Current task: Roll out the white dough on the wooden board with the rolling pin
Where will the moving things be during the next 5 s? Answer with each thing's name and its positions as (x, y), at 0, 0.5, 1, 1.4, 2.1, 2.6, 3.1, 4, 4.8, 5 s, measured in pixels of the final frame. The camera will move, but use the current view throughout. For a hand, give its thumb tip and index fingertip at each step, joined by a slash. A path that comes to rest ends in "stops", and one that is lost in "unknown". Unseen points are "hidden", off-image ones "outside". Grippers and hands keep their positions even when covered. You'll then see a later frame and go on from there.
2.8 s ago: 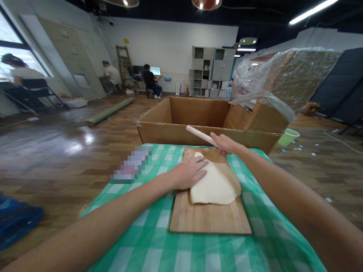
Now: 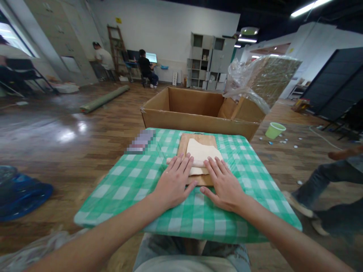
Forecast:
wooden rolling pin: (196, 163) (195, 167) (195, 164) (198, 173) (198, 160) (193, 172) (201, 173) (229, 153) (228, 135) (216, 136)
sheet of white dough: (202, 157) (203, 156) (201, 156) (202, 157) (200, 160) (204, 157) (203, 157) (191, 158) (199, 162) (197, 161)
left hand: (197, 182)/(195, 159) (195, 191)/(195, 168) (190, 171)/(191, 157) (191, 196)/(193, 171) (196, 154)/(193, 145) (197, 192)/(194, 166) (189, 147)/(185, 153) (186, 154)/(183, 143) (203, 152)/(203, 143) (208, 164)/(206, 150)
right hand: (200, 190)/(205, 162) (207, 194)/(207, 168) (204, 167)/(202, 157) (206, 179)/(206, 160) (201, 154)/(203, 146) (202, 186)/(205, 164) (217, 176)/(213, 168) (238, 166)/(239, 164) (223, 147)/(225, 153) (216, 148)/(220, 151)

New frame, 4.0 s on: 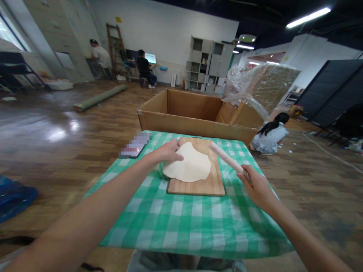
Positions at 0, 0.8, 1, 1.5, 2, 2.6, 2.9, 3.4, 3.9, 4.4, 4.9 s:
wooden rolling pin: (229, 161) (227, 141) (215, 142) (217, 143) (212, 141) (201, 143) (197, 160) (197, 169) (206, 164) (209, 151) (206, 156)
sheet of white dough: (189, 164) (198, 168) stops
left hand: (184, 160)/(181, 148) (202, 159)/(202, 149) (207, 171)/(205, 156) (209, 174)/(206, 157) (209, 174)/(206, 157) (205, 172)/(203, 154) (199, 168)/(201, 152) (203, 170)/(210, 159) (203, 168)/(209, 157) (187, 155)/(187, 152) (183, 153)/(179, 152)
right hand: (239, 175)/(239, 173) (222, 154)/(224, 160) (215, 154)/(219, 158) (212, 154)/(217, 154) (212, 155)/(216, 154) (209, 153)/(212, 156) (210, 165)/(209, 166) (212, 174)/(204, 166) (215, 173)/(207, 160) (215, 165)/(209, 159) (213, 168)/(209, 167)

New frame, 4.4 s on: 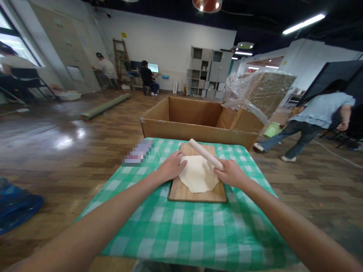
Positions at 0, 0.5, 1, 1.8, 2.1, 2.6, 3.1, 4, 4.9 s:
wooden rolling pin: (209, 156) (206, 161) (205, 161) (207, 162) (221, 151) (224, 151) (221, 152) (220, 152) (218, 153)
left hand: (188, 161)/(188, 158) (183, 160)/(179, 159) (188, 160)/(187, 153) (189, 159)/(191, 160) (188, 152)/(187, 154) (193, 159)/(190, 156) (200, 163)/(205, 156) (199, 161)/(200, 153) (200, 163)/(196, 154)
right hand: (216, 171)/(210, 165) (214, 174)/(210, 173) (215, 175)/(208, 170) (213, 173)/(209, 167) (220, 163)/(222, 166) (221, 162)/(224, 167) (220, 163)/(224, 168) (221, 164)/(224, 169) (218, 162)/(222, 168)

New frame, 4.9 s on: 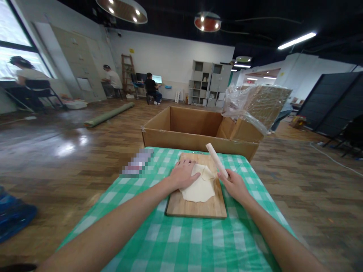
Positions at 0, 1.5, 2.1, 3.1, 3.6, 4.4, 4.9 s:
wooden rolling pin: (218, 163) (201, 164) (198, 174) (201, 165) (200, 171) (199, 169) (200, 163)
left hand: (200, 173)/(196, 164) (199, 160)/(199, 160) (193, 190)/(196, 172) (198, 161)/(200, 158) (196, 176)/(196, 165) (196, 163)/(199, 161) (197, 156)/(197, 153)
right hand: (219, 173)/(223, 179) (205, 164)/(205, 162) (202, 193)/(203, 172) (205, 165)/(204, 161) (202, 184)/(205, 168) (204, 167)/(202, 163) (203, 158)/(201, 154)

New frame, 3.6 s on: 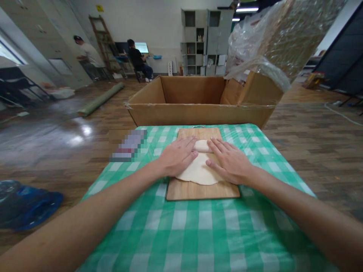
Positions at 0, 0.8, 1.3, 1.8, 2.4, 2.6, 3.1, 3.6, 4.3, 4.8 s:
wooden rolling pin: (202, 147) (201, 145) (201, 139) (202, 141) (201, 149) (202, 153) (199, 159) (195, 162) (197, 146) (197, 139)
sheet of white dough: (201, 165) (203, 166) (202, 168) (203, 167) (202, 167) (202, 167) (198, 167) (200, 168) (199, 155) (201, 155)
left hand: (197, 153)/(197, 141) (196, 139)/(200, 136) (198, 130)/(197, 128) (200, 135)/(200, 131) (199, 156)/(197, 142) (198, 166)/(196, 147) (194, 147)/(194, 148) (201, 147)/(197, 145) (188, 121)/(190, 130) (194, 131)/(193, 131)
right hand: (206, 163)/(208, 143) (206, 142)/(204, 138) (204, 132)/(202, 128) (207, 138)/(204, 134) (204, 158)/(208, 140) (206, 169)/(208, 146) (209, 185)/(209, 159) (214, 166)/(215, 165) (210, 145)/(218, 149) (203, 136)/(203, 135)

